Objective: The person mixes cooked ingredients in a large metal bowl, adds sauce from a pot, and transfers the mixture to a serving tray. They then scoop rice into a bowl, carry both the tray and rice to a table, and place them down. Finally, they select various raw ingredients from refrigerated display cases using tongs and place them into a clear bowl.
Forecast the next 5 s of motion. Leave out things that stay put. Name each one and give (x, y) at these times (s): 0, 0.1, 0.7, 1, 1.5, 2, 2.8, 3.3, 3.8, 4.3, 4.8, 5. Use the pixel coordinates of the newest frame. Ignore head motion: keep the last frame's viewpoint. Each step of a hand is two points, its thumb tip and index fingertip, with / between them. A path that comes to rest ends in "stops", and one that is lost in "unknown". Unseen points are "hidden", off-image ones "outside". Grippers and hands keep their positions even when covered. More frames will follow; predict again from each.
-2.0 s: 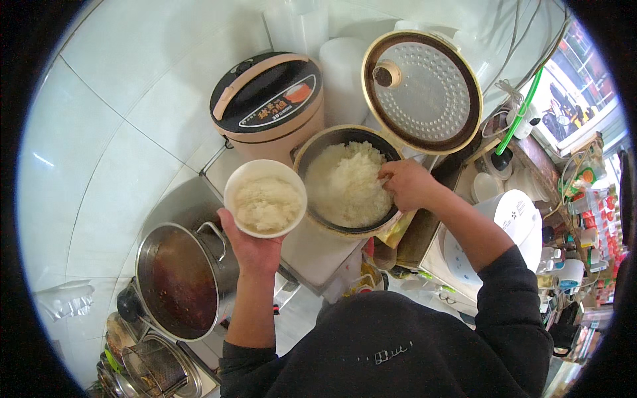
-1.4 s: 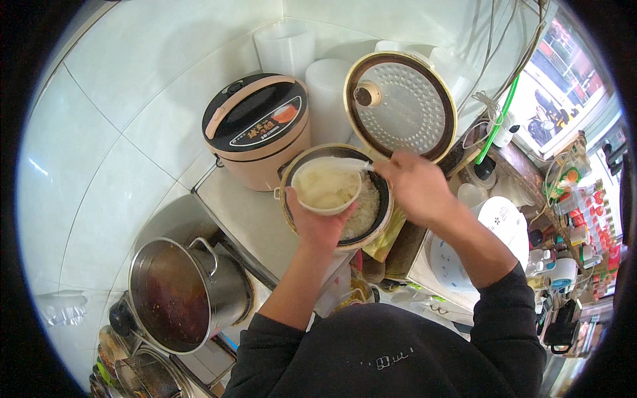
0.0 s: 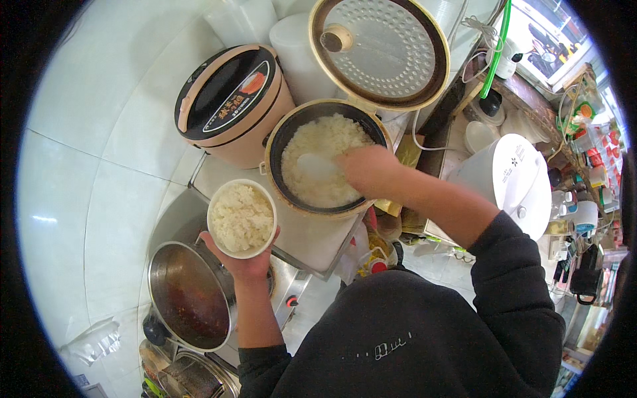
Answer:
white bowl of rice: (242, 219) (243, 219) (271, 180) (245, 197) (183, 175) (320, 207) (363, 248) (338, 273) (299, 330) (271, 395) outside outside
white rice paddle: (321, 165) (309, 175) (292, 165) outside (376, 76) hidden hidden hidden hidden hidden hidden hidden
cream rice cooker lid: (378, 45) (378, 45) (378, 45) (371, 35) (329, 136) (327, 112) (327, 112) (327, 112) (327, 112) (327, 112) (327, 112) hidden
pair of wooden chopsticks: hidden hidden hidden hidden (575, 215) (547, 174) (530, 164) (527, 159) (549, 154) (324, 298) outside outside
left hand: (200, 237)/(230, 202) (200, 238)/(230, 203) (223, 198)/(260, 164) (201, 225)/(231, 184) (140, 220)/(166, 167) (288, 226)/(312, 177) (335, 278)/(357, 217) (314, 301)/(329, 250) (269, 359)/(281, 311) outside/(253, 392) outside outside
right hand: (362, 182)/(350, 170) (351, 189)/(339, 178) (360, 167)/(334, 154) (430, 21)/outside (430, 144)/(424, 123) (536, 194)/(535, 187) (525, 195)/(525, 183) (527, 195)/(521, 177) (550, 172)/(550, 161) (389, 278)/(379, 272) outside outside

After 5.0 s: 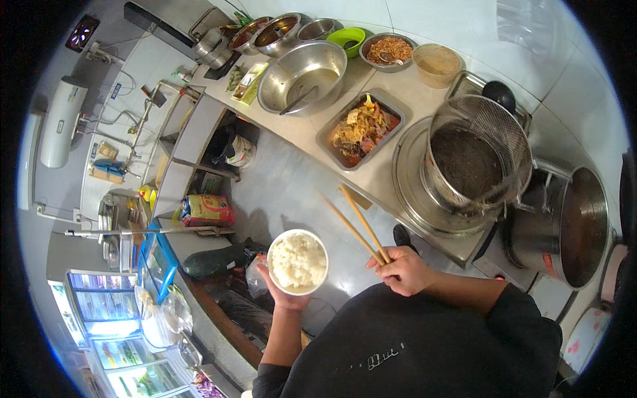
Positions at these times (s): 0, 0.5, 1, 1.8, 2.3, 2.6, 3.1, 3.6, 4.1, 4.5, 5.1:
white bowl of rice: (298, 262) (322, 245) (315, 229) (251, 378) outside outside outside outside outside outside outside
pair of wooden chopsticks: (358, 229) (391, 178) (422, 156) (296, 217) outside outside outside outside outside outside outside
metal serving tray of cooked food: (363, 130) (363, 130) (376, 202) (315, 289) outside outside outside outside outside outside outside
left hand: (254, 265)/(288, 241) (290, 234)/(321, 229) (284, 218)/(315, 213) (228, 380)/(239, 362) outside unknown
right hand: (383, 278)/(381, 278) (399, 221)/(400, 206) (431, 203)/(436, 188) (360, 267)/(348, 260) outside outside outside outside outside outside outside

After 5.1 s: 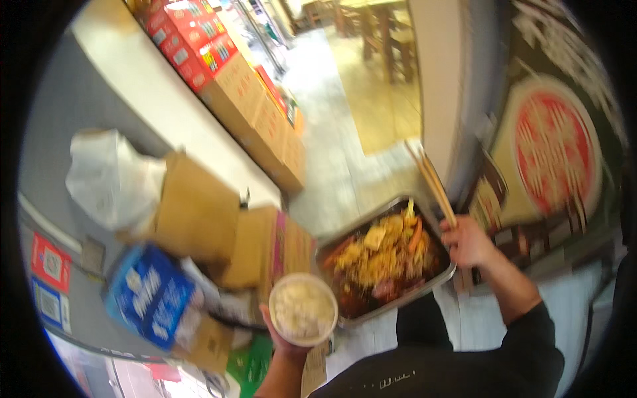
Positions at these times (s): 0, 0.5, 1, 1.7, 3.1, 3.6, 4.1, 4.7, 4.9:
white bowl of rice: (303, 309) (271, 166) (306, 60) (437, 6) (455, 16) (457, 34) (459, 54) (450, 42) (452, 43)
pair of wooden chopsticks: (434, 187) (376, 70) (447, 41) (522, 25) (529, 25) (530, 35) (529, 39) (499, 7) (494, 3)
metal serving tray of cooked food: (383, 261) (351, 153) (392, 113) (488, 63) (509, 71) (508, 81) (514, 88) (506, 75) (506, 75)
left hand: (258, 306)/(295, 285) (220, 167)/(261, 150) (251, 37)/(296, 48) outside/(440, 3) outside/(460, 9) unknown
right hand: (457, 246)/(454, 243) (399, 106)/(397, 107) (460, 83)/(453, 83) (523, 53)/(520, 50) (527, 58)/(527, 56) (537, 67)/(537, 65) (540, 68)/(540, 68) (507, 36)/(509, 37) (501, 33)/(503, 33)

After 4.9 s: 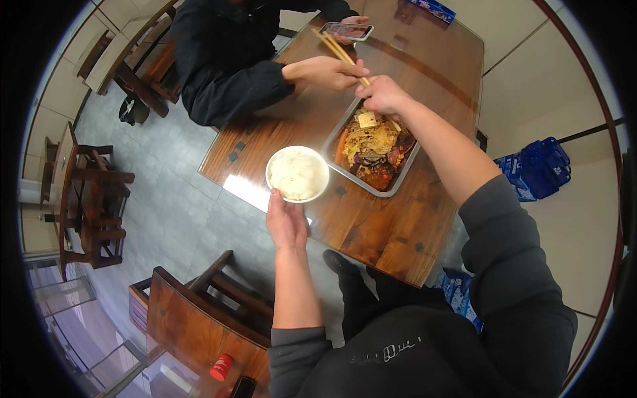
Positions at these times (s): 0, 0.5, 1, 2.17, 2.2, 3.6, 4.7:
pair of wooden chopsticks: (343, 58) (344, 87) (344, 87) hidden hidden hidden hidden
left hand: (275, 192)/(281, 181) (271, 286)/(283, 269) outside unknown
right hand: (364, 104)/(363, 101) (412, 119)/(406, 110) outside outside outside outside outside

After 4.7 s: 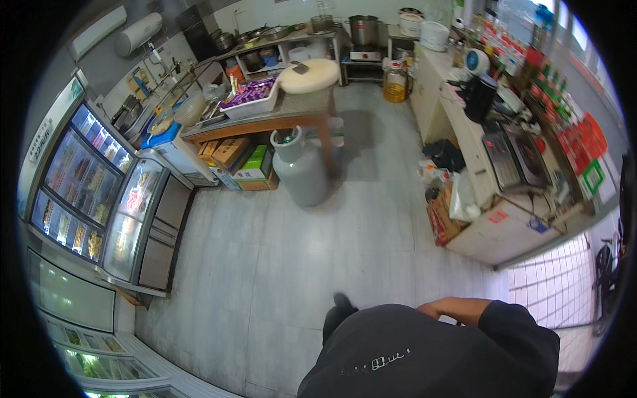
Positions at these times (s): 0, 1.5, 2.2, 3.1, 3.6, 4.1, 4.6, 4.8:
long paper order receipt: hidden (152, 135) (152, 135) (152, 135) (160, 124) (162, 130) (142, 117) (141, 121)
metal tongs: hidden (166, 117) (166, 117) (166, 117) (166, 116) (166, 102) (151, 113) (151, 116)
left hand: (312, 361)/(310, 362) (205, 201)/(204, 202) (166, 192)/(168, 196) (148, 176)/(149, 180) (154, 132)/(154, 132) (159, 134)/(159, 133) (142, 117)/(146, 117) (139, 117)/(142, 116)
right hand: (420, 333)/(410, 329) (262, 163)/(270, 167) (219, 153)/(224, 159) (175, 155)/(177, 158) (162, 122)/(165, 122) (162, 110)/(160, 110) (146, 125)/(144, 124) (146, 128)/(145, 128)

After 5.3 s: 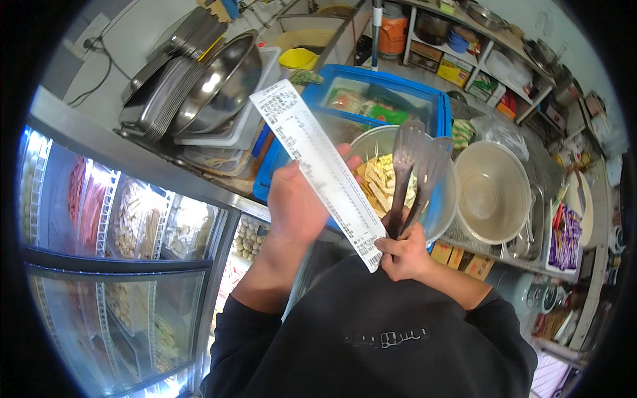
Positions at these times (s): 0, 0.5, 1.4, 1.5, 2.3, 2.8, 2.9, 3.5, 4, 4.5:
long paper order receipt: (322, 173) (315, 170) (306, 173) (306, 174) (308, 176) (300, 174) (288, 175) (268, 187) (293, 179) (309, 201)
metal tongs: (414, 179) (417, 176) (411, 183) (410, 184) (411, 188) (406, 185) (423, 178) (478, 169) (452, 145) (424, 125)
clear plastic bowl of raw ingredients: (398, 187) (398, 187) (398, 187) (398, 187) (398, 187) (398, 187) (398, 187) (406, 187) (393, 189) (381, 189)
left hand: (297, 159)/(327, 138) (290, 161)/(320, 131) (268, 164)/(311, 135) (268, 166)/(311, 137) (281, 180)/(335, 162) (271, 180)/(322, 167) (262, 180)/(311, 166) (245, 188)/(286, 167) (302, 186)/(306, 178) (352, 227)/(345, 214)
right hand: (388, 251)/(379, 245) (391, 248)/(381, 243) (382, 258)/(372, 251) (381, 259)/(372, 253) (381, 262)/(372, 257) (375, 258)/(368, 256) (390, 249)/(382, 246) (463, 217)/(461, 211) (455, 197)/(456, 196) (439, 176)/(435, 168)

